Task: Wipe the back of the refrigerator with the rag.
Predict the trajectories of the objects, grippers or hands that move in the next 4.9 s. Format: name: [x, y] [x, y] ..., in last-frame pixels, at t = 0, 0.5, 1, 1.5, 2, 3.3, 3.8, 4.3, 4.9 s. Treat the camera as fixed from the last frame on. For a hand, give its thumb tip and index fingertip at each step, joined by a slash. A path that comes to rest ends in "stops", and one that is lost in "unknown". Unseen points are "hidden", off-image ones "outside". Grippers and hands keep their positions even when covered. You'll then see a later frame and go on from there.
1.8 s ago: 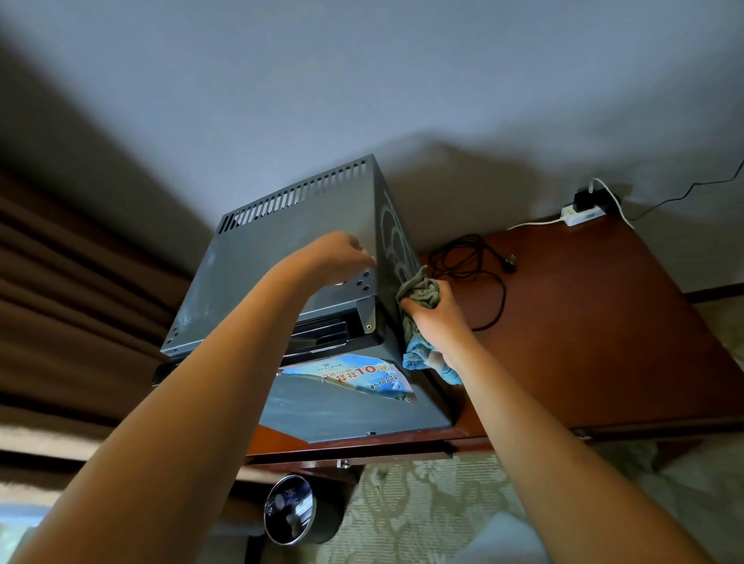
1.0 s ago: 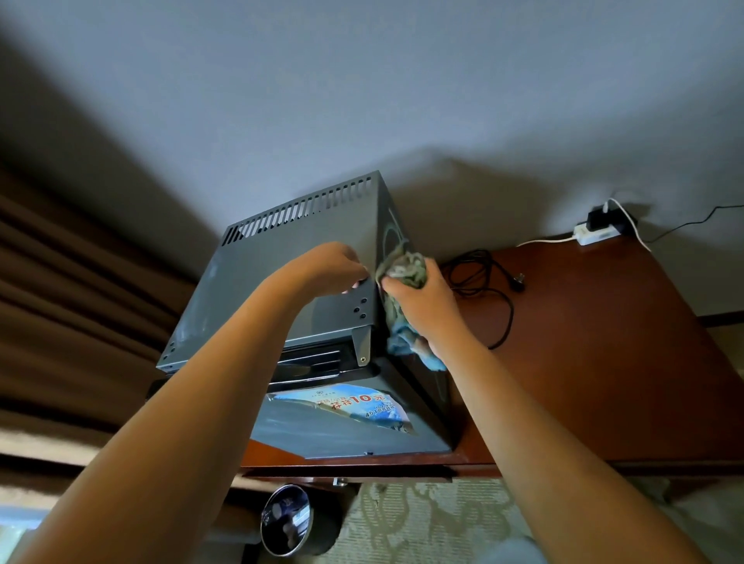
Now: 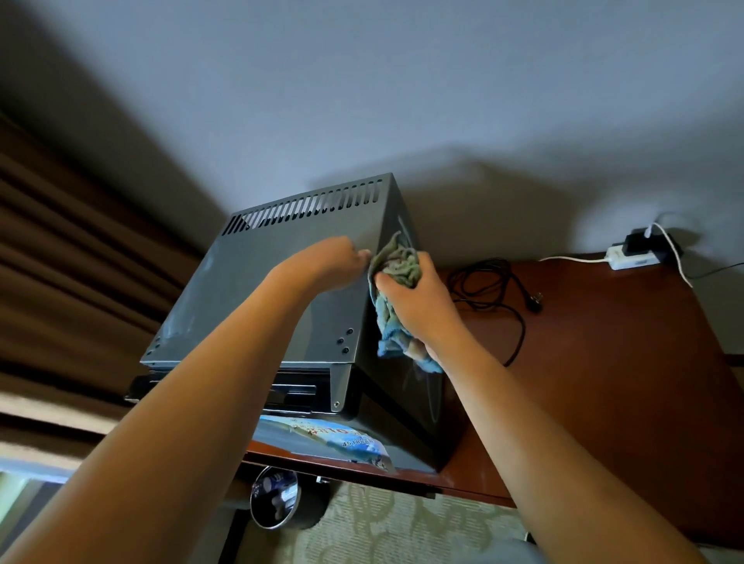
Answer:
blue-green checked rag: [395, 302] [395, 285] [405, 297] [414, 329] [410, 319] [421, 291] [412, 270] [410, 247] [414, 237]
left hand: [367, 248]/[348, 272] [358, 250]/[349, 274] [354, 256]/[348, 274] [359, 256]/[351, 270] [355, 260]/[348, 277] [368, 221]/[371, 230] [369, 215]/[372, 231] [376, 209]/[372, 230] [374, 214]/[366, 229]
right hand: [378, 276]/[391, 264] [382, 261]/[395, 254] [392, 272]/[404, 266] [385, 297]/[401, 286] [384, 284]/[392, 274] [397, 259]/[404, 253] [393, 239]/[395, 231] [393, 218]/[400, 210] [408, 215]/[413, 206]

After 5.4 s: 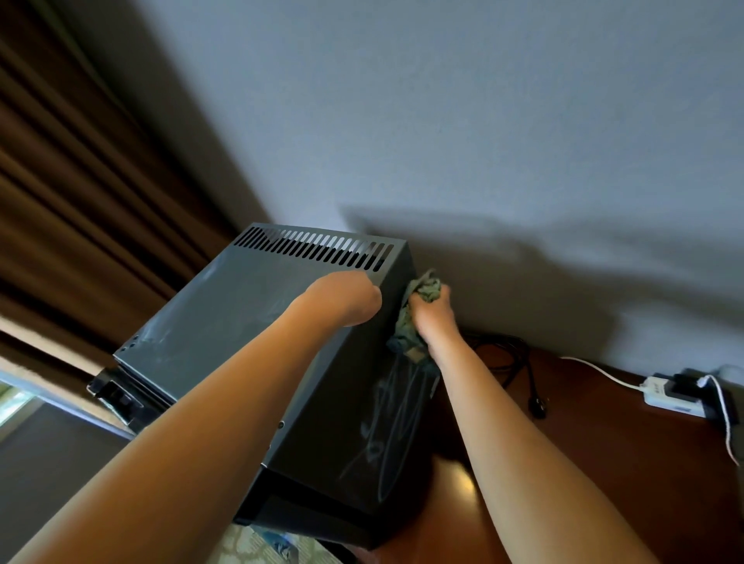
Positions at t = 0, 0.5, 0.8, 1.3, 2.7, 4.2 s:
blue-green checked rag: [412, 319] [410, 293] [403, 307] [391, 373] [371, 461] [335, 548]
left hand: [366, 288]/[357, 297] [366, 290]/[359, 298] [363, 293]/[360, 307] [363, 291]/[359, 305] [403, 349]/[396, 328] [284, 443]/[300, 400]
right hand: [412, 294]/[424, 285] [408, 271]/[418, 259] [395, 281]/[405, 275] [384, 330]/[394, 325] [360, 410]/[388, 381] [332, 509]/[347, 486]

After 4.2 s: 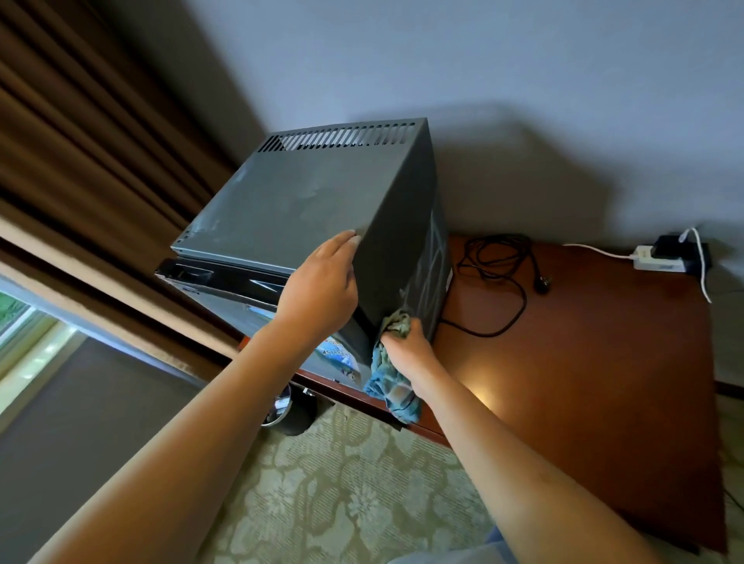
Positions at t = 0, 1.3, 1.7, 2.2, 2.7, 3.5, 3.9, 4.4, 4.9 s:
blue-green checked rag: [391, 366] [405, 308] [403, 358] [404, 368] [412, 347] [427, 320] [429, 324] [443, 262] [446, 237]
left hand: [351, 262]/[358, 234] [392, 262]/[408, 234] [408, 288]/[412, 260] [415, 262]/[422, 229] [420, 260]/[427, 226] [425, 251]/[432, 212] [432, 249]/[439, 212] [436, 237]/[437, 213] [443, 224]/[444, 191]
right hand: [386, 336]/[394, 324] [397, 266]/[405, 268] [398, 312]/[403, 319] [401, 327]/[406, 343] [408, 308]/[417, 315] [412, 274]/[415, 282] [421, 284]/[427, 291] [434, 235]/[445, 237] [439, 215]/[448, 214]

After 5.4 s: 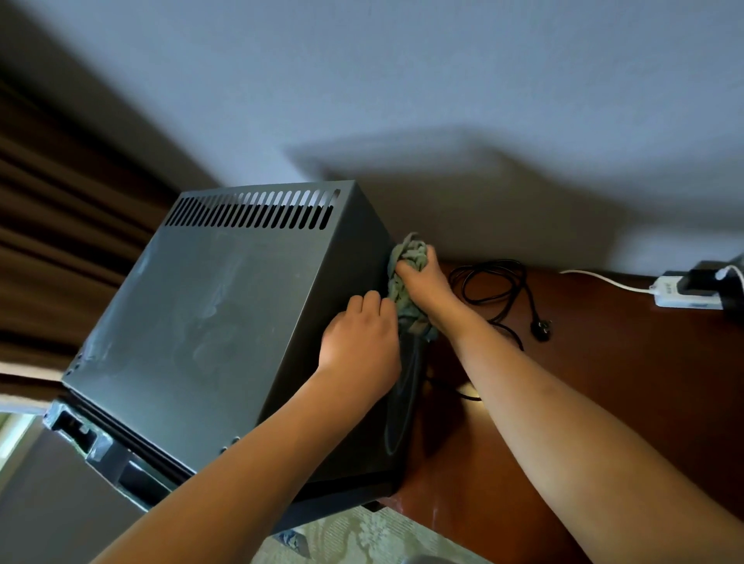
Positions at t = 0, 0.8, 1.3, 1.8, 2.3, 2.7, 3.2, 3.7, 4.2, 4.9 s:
blue-green checked rag: [407, 286] [410, 298] [426, 351] [435, 361] [438, 339] [438, 301] [441, 315] [446, 314] [435, 361] [417, 365]
left hand: [393, 332]/[390, 309] [408, 336]/[398, 311] [409, 351]/[401, 325] [425, 370]/[411, 326] [440, 356]/[423, 324] [450, 330]/[426, 292] [446, 346]/[430, 321] [448, 342]/[435, 320] [444, 388]/[430, 372] [440, 403]/[416, 379]
right hand: [399, 264]/[409, 252] [389, 265]/[402, 257] [396, 323]/[407, 314] [403, 337]/[417, 327] [417, 332]/[424, 319] [421, 295]/[425, 289] [428, 320]/[427, 315] [434, 317]/[431, 314] [426, 360]/[420, 360] [406, 369]/[409, 358]

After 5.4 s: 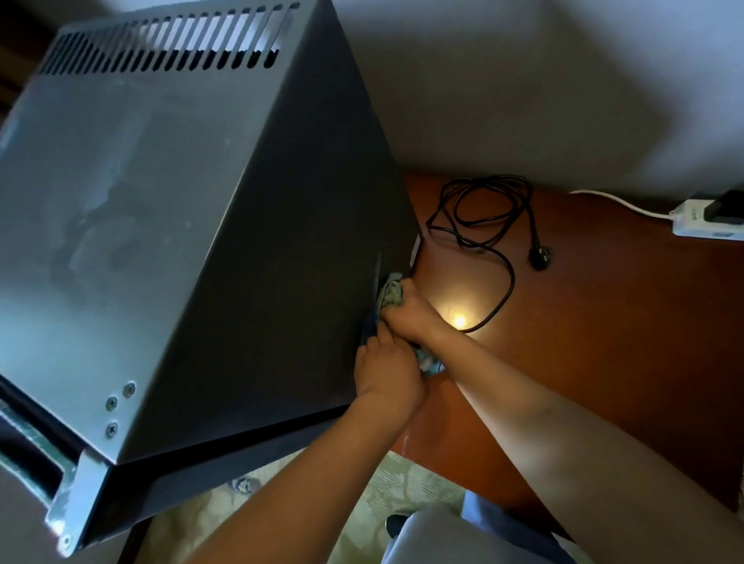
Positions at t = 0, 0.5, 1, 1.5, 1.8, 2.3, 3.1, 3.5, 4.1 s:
blue-green checked rag: [395, 314] [393, 283] [388, 241] [384, 308] [380, 325] [343, 368] [358, 397] [377, 417] [391, 370]
left hand: [419, 365]/[392, 321] [413, 340]/[384, 290] [419, 304]/[383, 255] [408, 365]/[369, 312] [398, 387]/[367, 336] [376, 449]/[332, 384] [375, 476]/[352, 412] [390, 462]/[365, 408] [411, 418]/[377, 364]
right hand: [384, 313]/[393, 293] [384, 286]/[395, 262] [384, 243]/[393, 221] [372, 307]/[381, 280] [362, 323]/[379, 306] [334, 365]/[347, 343] [349, 393]/[357, 373] [362, 396]/[357, 392] [368, 358]/[372, 351]

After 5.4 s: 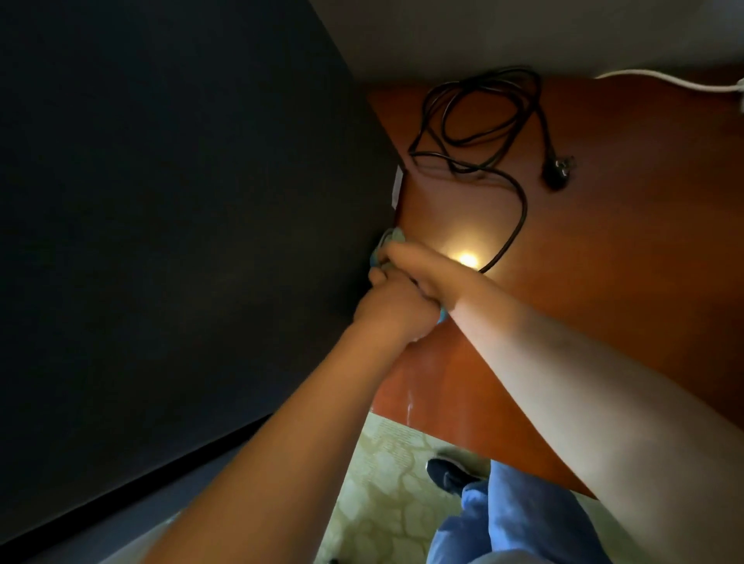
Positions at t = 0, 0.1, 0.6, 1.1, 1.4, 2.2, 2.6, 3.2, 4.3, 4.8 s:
blue-green checked rag: [389, 256] [395, 231] [388, 269] [361, 380] [319, 429] outside outside hidden outside outside
left hand: [435, 299]/[391, 256] [434, 278]/[395, 236] [426, 323]/[383, 279] [397, 452]/[348, 396] [346, 523]/[295, 441] outside unknown
right hand: [379, 259]/[382, 260] [380, 234]/[387, 227] [375, 271]/[390, 251] [340, 384]/[356, 360] [290, 420]/[312, 382] outside/[141, 524] unknown

